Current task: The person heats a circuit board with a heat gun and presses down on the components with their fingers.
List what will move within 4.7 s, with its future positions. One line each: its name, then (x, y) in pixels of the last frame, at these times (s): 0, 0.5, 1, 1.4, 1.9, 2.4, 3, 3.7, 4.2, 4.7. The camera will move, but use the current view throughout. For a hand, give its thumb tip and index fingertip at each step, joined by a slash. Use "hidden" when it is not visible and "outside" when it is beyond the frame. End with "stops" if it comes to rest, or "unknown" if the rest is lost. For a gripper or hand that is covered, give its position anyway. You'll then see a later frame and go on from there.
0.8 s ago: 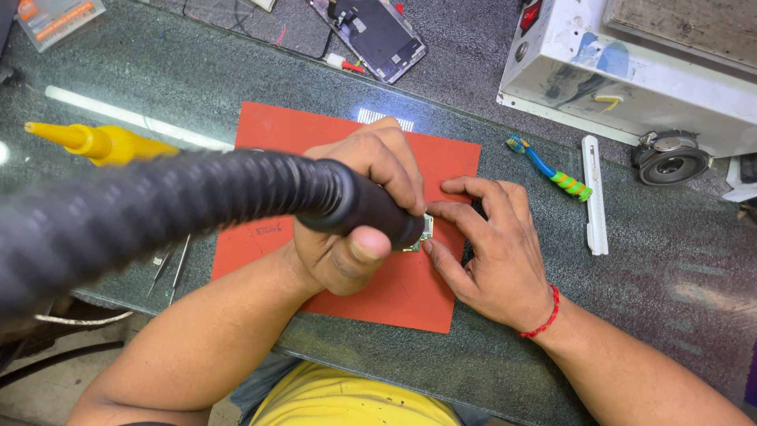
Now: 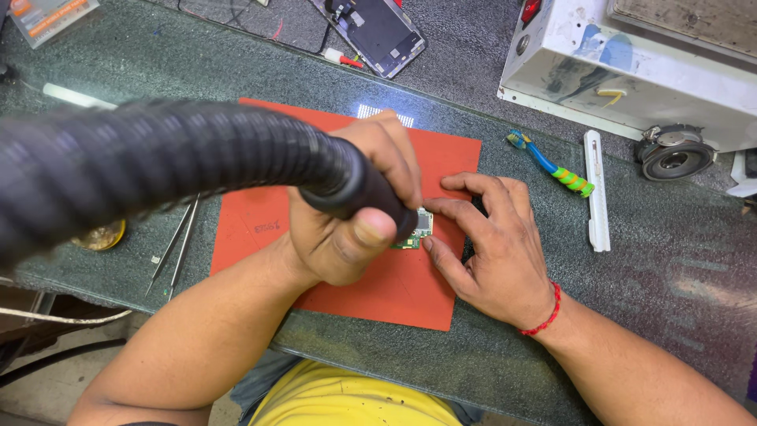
black heat gun with hose: (352, 183) (344, 207) (358, 198) (344, 196) (350, 204) (348, 209) (342, 181) (356, 161) (340, 165) (329, 173)
left hand: (381, 231)/(399, 193) (376, 260)/(400, 209) (386, 248)/(404, 203) (380, 246)/(399, 191) (385, 250)/(402, 198) (382, 254)/(399, 202) (374, 224)/(400, 184) (398, 187)/(392, 201) (377, 203)/(378, 209) (372, 207)/(378, 207)
right hand: (431, 244)/(434, 206) (430, 245)/(433, 205) (429, 243)/(434, 205) (430, 245)/(431, 204) (431, 245)/(434, 206) (428, 246)/(431, 209) (433, 247)/(436, 206) (430, 242)/(438, 207) (432, 223)/(441, 192) (428, 221)/(442, 192)

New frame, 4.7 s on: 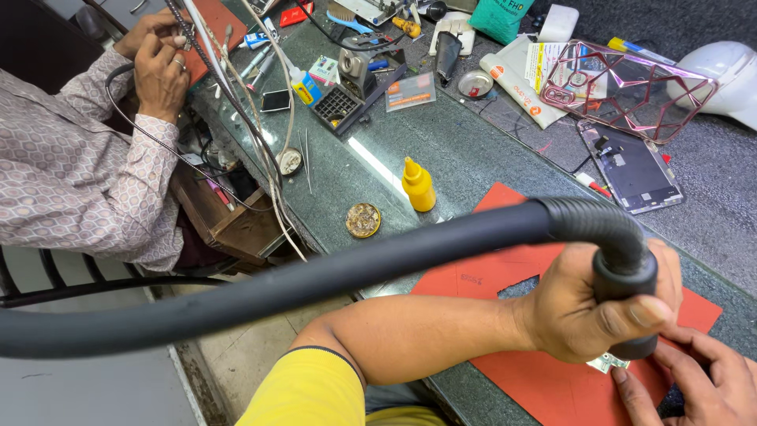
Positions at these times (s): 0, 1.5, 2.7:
black heat gun with hose: (625, 275) (649, 287) (656, 276)
left hand: (668, 313)/(650, 317) (703, 330)/(686, 322) (707, 315)/(677, 322)
right hand: (619, 367)/(650, 346) (650, 390)/(674, 356) (644, 388)/(667, 355)

